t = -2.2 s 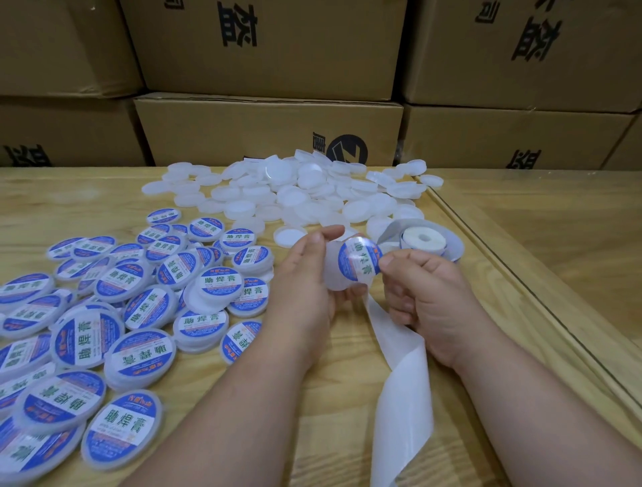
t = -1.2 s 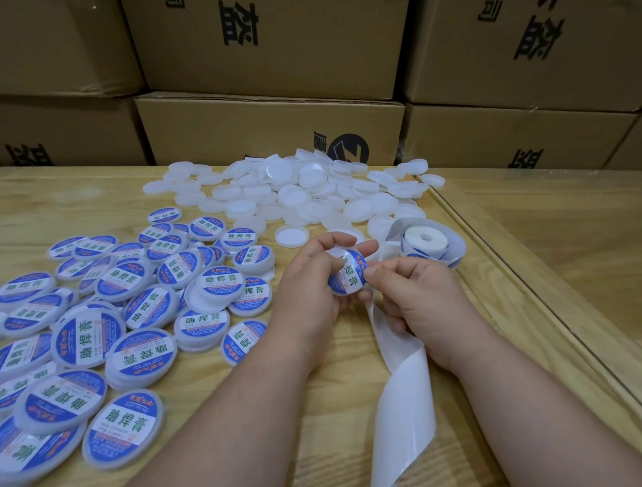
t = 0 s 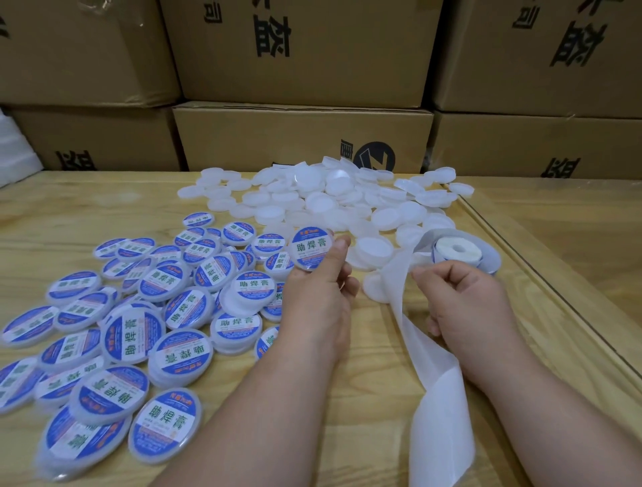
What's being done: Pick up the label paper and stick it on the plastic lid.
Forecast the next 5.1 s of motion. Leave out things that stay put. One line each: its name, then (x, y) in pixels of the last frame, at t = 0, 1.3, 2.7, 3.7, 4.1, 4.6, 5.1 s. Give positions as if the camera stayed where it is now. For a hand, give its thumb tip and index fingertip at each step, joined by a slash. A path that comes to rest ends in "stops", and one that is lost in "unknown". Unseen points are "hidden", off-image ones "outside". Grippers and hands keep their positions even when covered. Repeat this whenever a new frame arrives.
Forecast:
white plastic lid: (311, 248) (263, 281) stops
round blue label: (311, 247) (263, 280) stops
white plastic lid: (376, 287) (393, 290) (388, 287) (373, 278) (363, 272) (339, 265) (352, 269)
left hand: (345, 240)/(345, 237) (399, 297)/(391, 308) (414, 286)/(418, 269) (406, 271)/(401, 271) (377, 266)/(388, 263) (355, 264)/(368, 249) (371, 270)/(385, 260)
right hand: (413, 271)/(415, 285) (406, 271)/(412, 271) (414, 270)/(411, 291) (397, 286)/(392, 281) (421, 300)/(394, 276) (427, 286)/(418, 259) (407, 274)/(414, 266)

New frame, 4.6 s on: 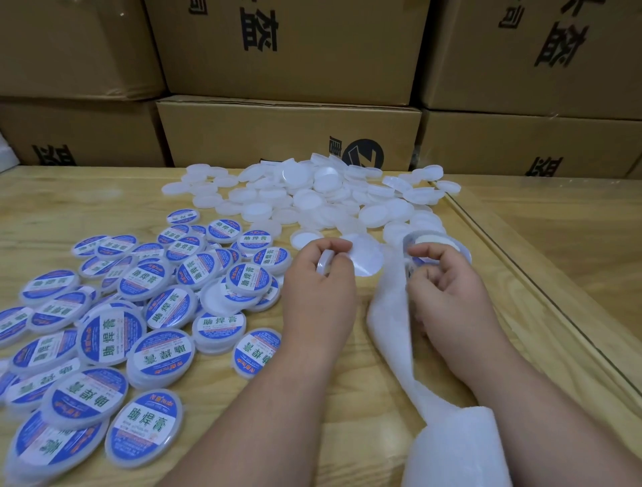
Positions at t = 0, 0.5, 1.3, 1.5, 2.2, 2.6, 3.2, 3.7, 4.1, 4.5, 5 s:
white plastic lid: (325, 262) (338, 266) (348, 251) (347, 272) (361, 273) (365, 274) (357, 272) (333, 262) (317, 249) (252, 250) hidden
round blue label: (363, 256) (381, 266) (384, 260) (396, 247) (364, 273) (367, 274) (359, 272) (335, 262) (317, 248) (252, 250) hidden
left hand: (341, 261)/(353, 246) (356, 267)/(371, 257) (351, 253)/(356, 237) (334, 252)/(353, 250) (355, 264)/(367, 246) (361, 257)/(372, 246) (358, 280)/(368, 246) (330, 227)/(348, 235) (327, 238)/(331, 234) (246, 233)/(282, 224) (349, 267)/(370, 243)
right hand: (413, 283)/(404, 255) (393, 271)/(399, 263) (392, 274)/(398, 280) (408, 261)/(414, 273) (383, 277)/(388, 294) (384, 277)/(388, 297) (382, 277)/(381, 294) (400, 271)/(385, 267) (402, 271)/(389, 270) (402, 273)/(386, 270) (420, 262)/(423, 287)

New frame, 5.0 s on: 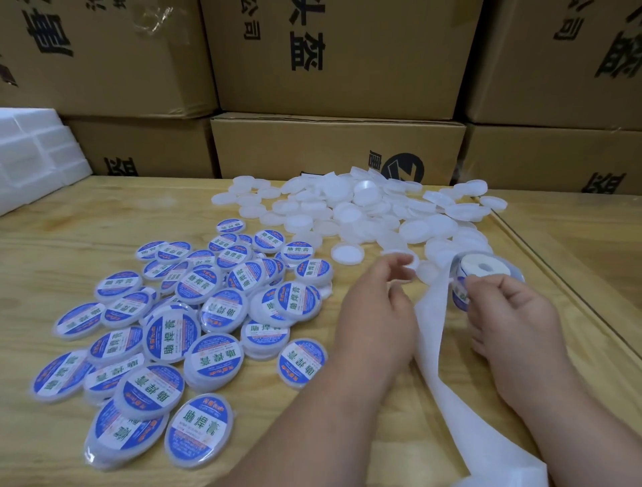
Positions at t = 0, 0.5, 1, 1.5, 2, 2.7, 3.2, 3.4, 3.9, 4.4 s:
white plastic lid with blue label: (347, 254) (370, 272) (393, 291) (416, 309) (402, 301) (392, 287) (310, 259) (257, 286) (270, 352) (270, 352)
left hand: (393, 283)/(416, 260) (386, 280)/(375, 238) (393, 274)/(387, 271) (416, 312)/(415, 310) (392, 264)/(415, 276) (403, 274)/(411, 262) (309, 244)/(340, 243) (297, 247)/(333, 215) (434, 283)/(418, 237) (424, 270)/(415, 249)
right hand: (469, 282)/(472, 308) (448, 280)/(450, 303) (449, 273)/(456, 315) (442, 278)/(451, 312) (439, 300)/(433, 297) (447, 328)/(411, 319) (446, 320)/(443, 323) (446, 321)/(445, 323) (457, 320)/(462, 324) (460, 308)/(468, 319)

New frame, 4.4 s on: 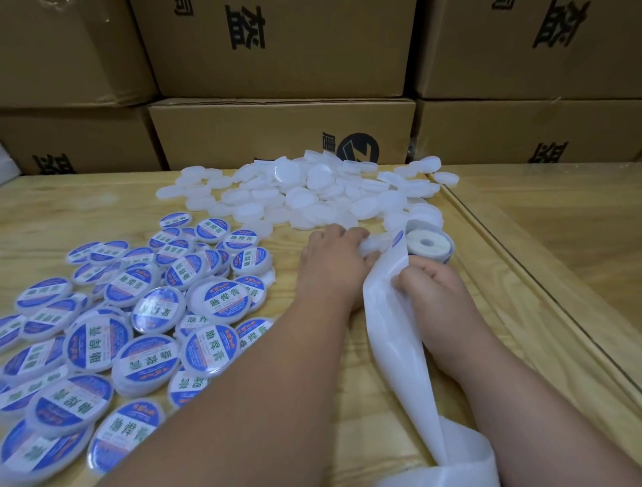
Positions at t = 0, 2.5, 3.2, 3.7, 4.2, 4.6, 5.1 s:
label roll with backing strip: (428, 245) hidden (426, 264) (419, 266) (412, 274) (414, 271) (407, 252)
white plastic lid: hidden (341, 279) (328, 282) (357, 285) (365, 285) (361, 285) (315, 265)
round blue label: hidden hidden (376, 316) (381, 300) (386, 305) (368, 296) (346, 284)

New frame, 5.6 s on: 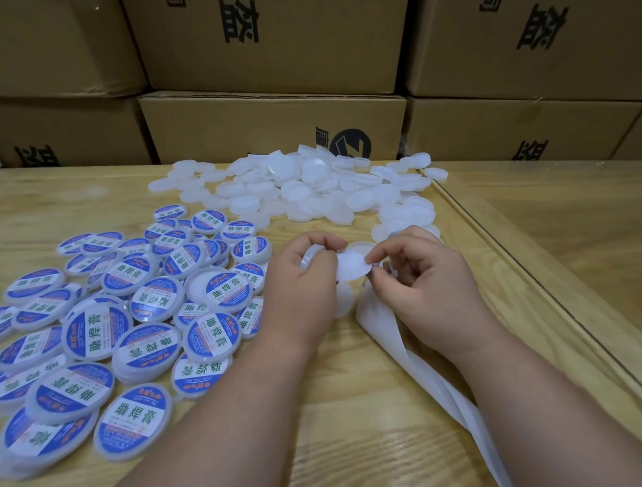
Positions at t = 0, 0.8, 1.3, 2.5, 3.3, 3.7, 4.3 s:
white plastic lid: (311, 257) (329, 260) (340, 260) (293, 241) (262, 233) (224, 242) (222, 269)
round blue label: (351, 265) (359, 252) (344, 262) (292, 239) (260, 231) (223, 242) (222, 268)
left hand: (327, 260)/(346, 249) (313, 238)/(345, 231) (337, 257)/(356, 236) (318, 233)/(311, 216) (294, 214)/(303, 210) (234, 220)/(268, 219) (361, 298)/(360, 255)
right hand: (370, 270)/(365, 262) (377, 258)/(377, 270) (366, 266)/(356, 281) (381, 263)/(365, 261) (362, 264)/(389, 292) (368, 271)/(384, 292) (392, 271)/(409, 288)

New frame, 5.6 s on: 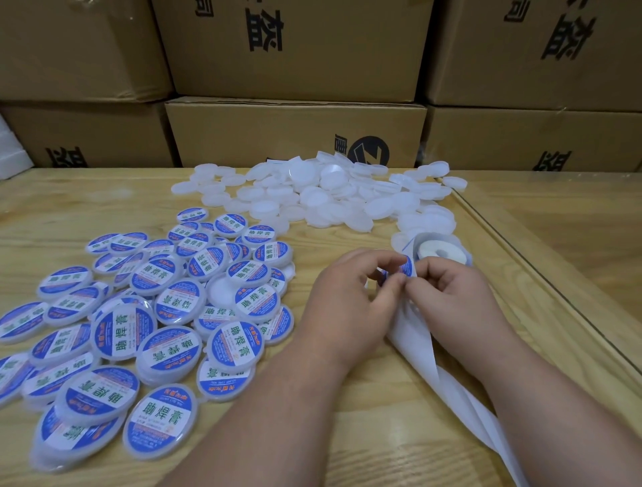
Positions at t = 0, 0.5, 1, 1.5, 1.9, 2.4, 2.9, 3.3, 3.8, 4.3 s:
label roll with backing strip: (441, 254) (442, 253) (442, 253) (441, 248) (430, 247) stops
white plastic lid: (371, 286) (366, 287) (367, 288) hidden hidden hidden (339, 266) (337, 265) (347, 265) (354, 263)
round blue label: (401, 267) (398, 269) (401, 273) (370, 258) (375, 263) (381, 264) (399, 245) (400, 244) (404, 243) (390, 257)
left hand: (400, 276)/(407, 261) (394, 272)/(407, 265) (401, 273)/(411, 264) (345, 257)/(373, 248) (348, 262)/(375, 253) (357, 263)/(388, 261) (349, 277)/(358, 220) (336, 263)/(326, 241) (338, 262)/(339, 236) (348, 266)/(369, 234)
right hand: (401, 280)/(396, 289) (396, 285)/(388, 284) (400, 287)/(389, 279) (410, 296)/(401, 293) (406, 276)/(407, 273) (397, 271)/(399, 269) (412, 257)/(413, 258) (413, 256)/(415, 258) (419, 253)/(420, 261) (409, 263)/(410, 276)

